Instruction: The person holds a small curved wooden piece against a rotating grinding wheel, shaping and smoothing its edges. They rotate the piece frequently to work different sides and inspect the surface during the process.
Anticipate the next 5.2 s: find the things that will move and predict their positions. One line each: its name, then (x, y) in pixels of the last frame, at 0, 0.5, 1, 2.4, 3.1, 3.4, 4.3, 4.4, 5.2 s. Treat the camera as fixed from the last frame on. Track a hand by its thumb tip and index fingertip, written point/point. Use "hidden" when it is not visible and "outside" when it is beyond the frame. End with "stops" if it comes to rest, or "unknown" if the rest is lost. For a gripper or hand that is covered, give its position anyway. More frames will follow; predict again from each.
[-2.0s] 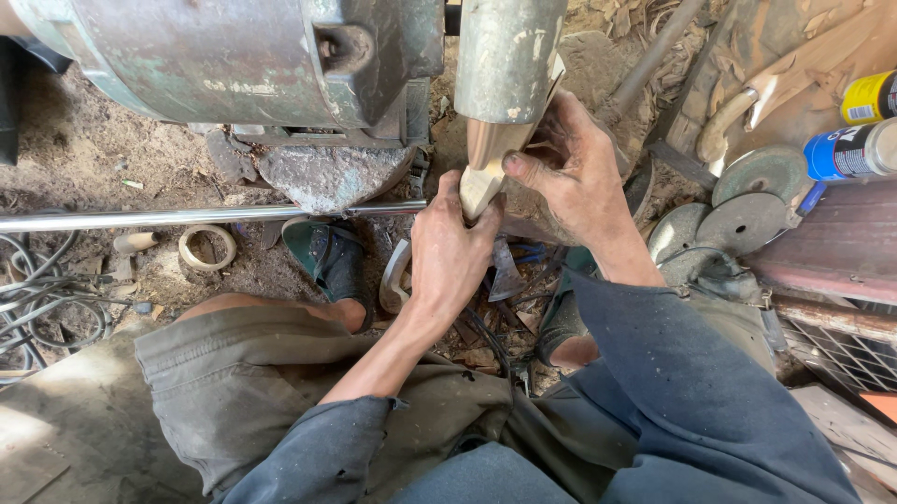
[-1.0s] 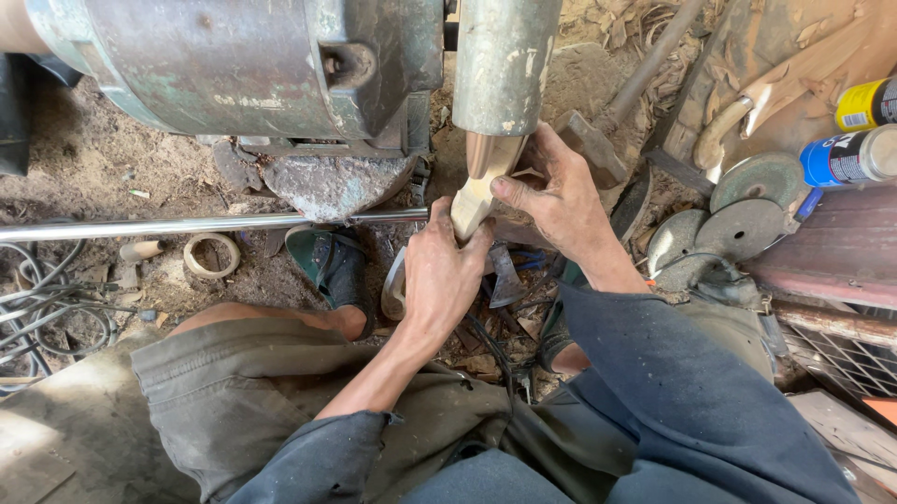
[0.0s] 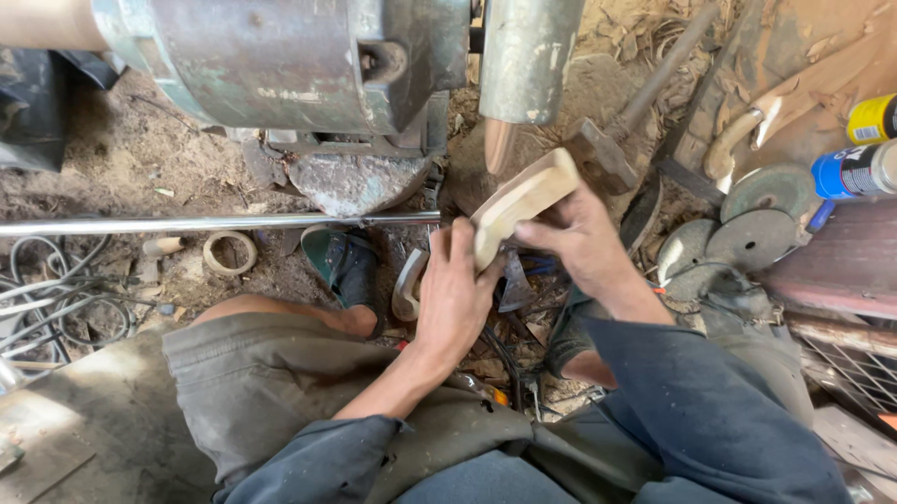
curved pale wooden handle piece: (524, 199) (536, 155) (526, 154) (510, 179) (538, 191) (530, 165) (520, 176) (520, 176) (508, 190)
left hand: (496, 261)/(466, 228) (513, 221)/(486, 190) (520, 202)/(498, 188) (510, 230)/(486, 219) (512, 233)/(508, 216) (490, 205)/(495, 190) (484, 199)/(491, 190) (483, 202)/(492, 193) (470, 223)/(481, 211)
right hand: (515, 230)/(517, 176) (540, 187)/(550, 110) (531, 162)/(541, 99) (514, 186)/(518, 123) (549, 183)/(554, 128) (570, 138)/(558, 97) (543, 146)/(548, 102) (543, 147)/(549, 103) (526, 176)/(530, 133)

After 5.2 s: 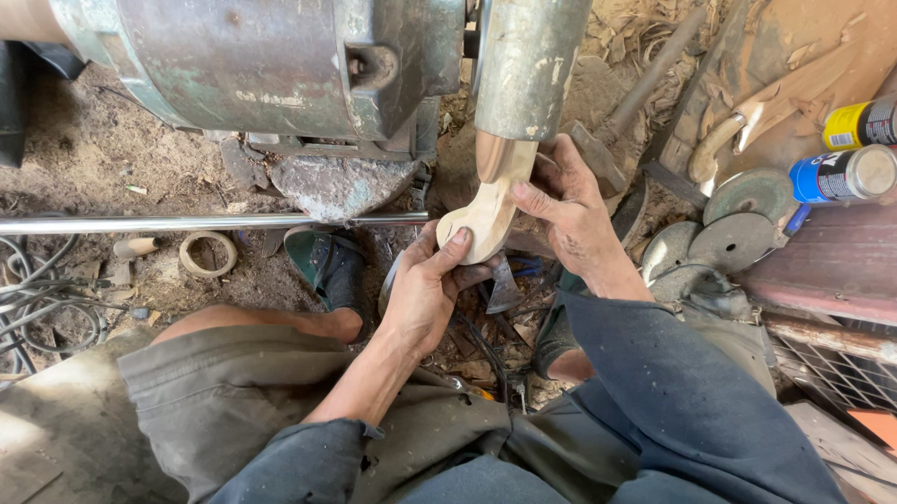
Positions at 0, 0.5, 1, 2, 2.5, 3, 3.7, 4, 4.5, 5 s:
curved pale wooden handle piece: (499, 199) (524, 176) (517, 184) (504, 201) (526, 181) (522, 175) (502, 194) (504, 201) (532, 206) (516, 221)
left hand: (460, 232)/(470, 218) (491, 210)/(493, 190) (484, 206)/(485, 191) (463, 244)/(465, 223) (522, 228)/(484, 185) (519, 207)/(499, 179) (497, 227)/(482, 200) (492, 244)/(478, 216) (539, 283)/(503, 223) (553, 285)/(529, 243)
right hand: (518, 186)/(523, 142) (558, 158)/(568, 81) (544, 154)/(561, 85) (519, 203)/(531, 135) (559, 170)/(571, 94) (550, 147)/(563, 76) (530, 177)/(529, 130) (520, 194)/(525, 133) (555, 199)/(562, 132) (534, 205)/(531, 143)

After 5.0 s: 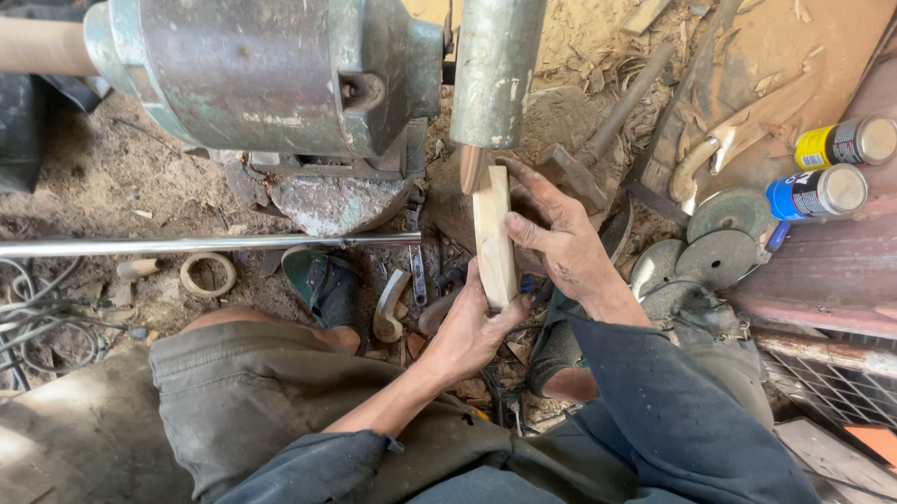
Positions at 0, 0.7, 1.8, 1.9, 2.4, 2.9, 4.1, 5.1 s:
curved pale wooden handle piece: (493, 235) (498, 197) (490, 205) (490, 211) (508, 245) (496, 236) (527, 200) (515, 171)
left hand: (530, 296)/(509, 257) (532, 245)/(511, 212) (527, 258)/(509, 232) (525, 267)/(507, 242) (534, 291)/(536, 272) (523, 277)/(538, 270) (530, 264)/(514, 230) (495, 223)/(498, 208)
right hand: (507, 220)/(504, 163) (506, 152)/(515, 97) (500, 166)/(503, 120) (496, 178)/(498, 133) (523, 212)/(510, 180) (506, 202)/(500, 182) (546, 169)/(560, 136) (509, 194)/(534, 134)

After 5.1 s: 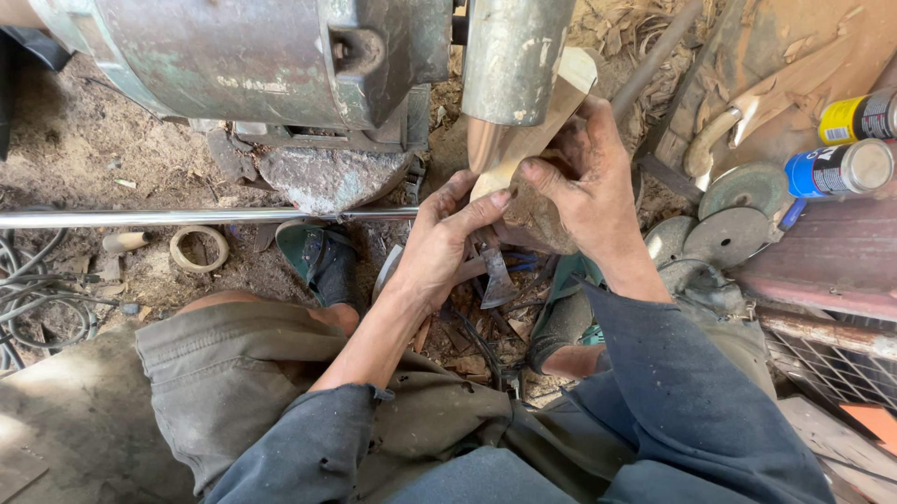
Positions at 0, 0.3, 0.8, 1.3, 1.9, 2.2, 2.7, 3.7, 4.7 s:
curved pale wooden handle piece: (527, 140) (522, 139) (514, 144) (506, 150) (497, 163) (495, 165) (488, 177) (519, 158) (512, 163)
left hand: (503, 197)/(506, 181) (495, 194)/(501, 173) (492, 194)/(496, 179) (486, 196)/(490, 185) (478, 200)/(484, 195) (476, 205)/(480, 199) (468, 218)/(472, 217) (486, 199)/(489, 182) (474, 182)/(484, 174)
right hand: (520, 166)/(551, 99) (514, 162)/(548, 96) (508, 162)/(541, 101) (502, 164)/(533, 113) (499, 170)/(525, 126) (493, 176)/(519, 131) (484, 192)/(505, 142) (547, 141)/(531, 119) (540, 135)/(534, 96)

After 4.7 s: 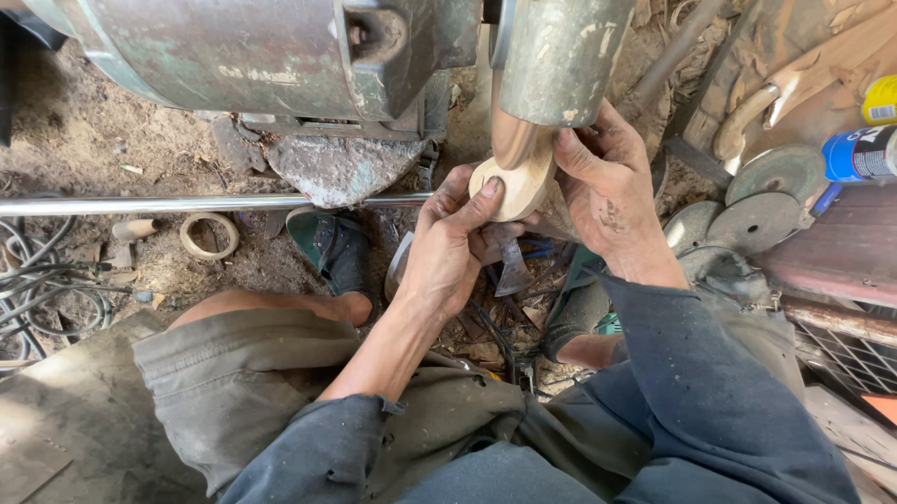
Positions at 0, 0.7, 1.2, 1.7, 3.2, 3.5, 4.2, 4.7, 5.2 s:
curved pale wooden handle piece: (531, 162) (520, 175) (505, 182) (527, 198) (532, 166) (536, 165) (522, 173) (520, 174) (529, 168)
left hand: (490, 183)/(500, 173) (480, 197)/(493, 186) (461, 213)/(476, 202) (478, 248)/(458, 201) (512, 199)/(506, 174) (512, 194)/(505, 169) (500, 196)/(493, 169) (494, 207)/(487, 184) (506, 198)/(497, 173)
right hand: (563, 133)/(556, 89) (546, 156)/(545, 102) (524, 180)/(522, 155) (552, 229)/(535, 177) (561, 160)/(562, 108) (565, 155)/(566, 107) (550, 161)/(549, 126) (542, 173)/(532, 136) (564, 141)/(551, 99)

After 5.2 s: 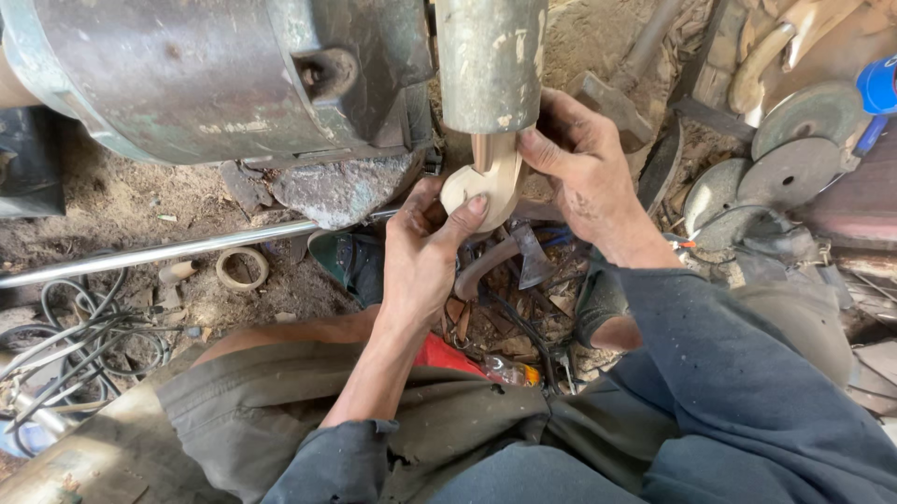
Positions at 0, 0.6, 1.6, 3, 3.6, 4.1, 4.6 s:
curved pale wooden handle piece: (499, 171) (495, 178) (500, 171) (538, 191) (505, 194) (510, 190) (508, 204)
left hand: (479, 205)/(472, 180) (473, 218)/(467, 197) (478, 204)/(477, 184) (534, 274)/(487, 209) (520, 272)/(483, 214) (525, 255)/(481, 200) (538, 278)/(504, 215)
right hand: (525, 140)/(512, 97) (514, 155)/(506, 113) (520, 152)/(508, 107) (573, 171)/(557, 120) (528, 177)/(511, 132) (535, 141)/(519, 109) (525, 178)/(514, 108)

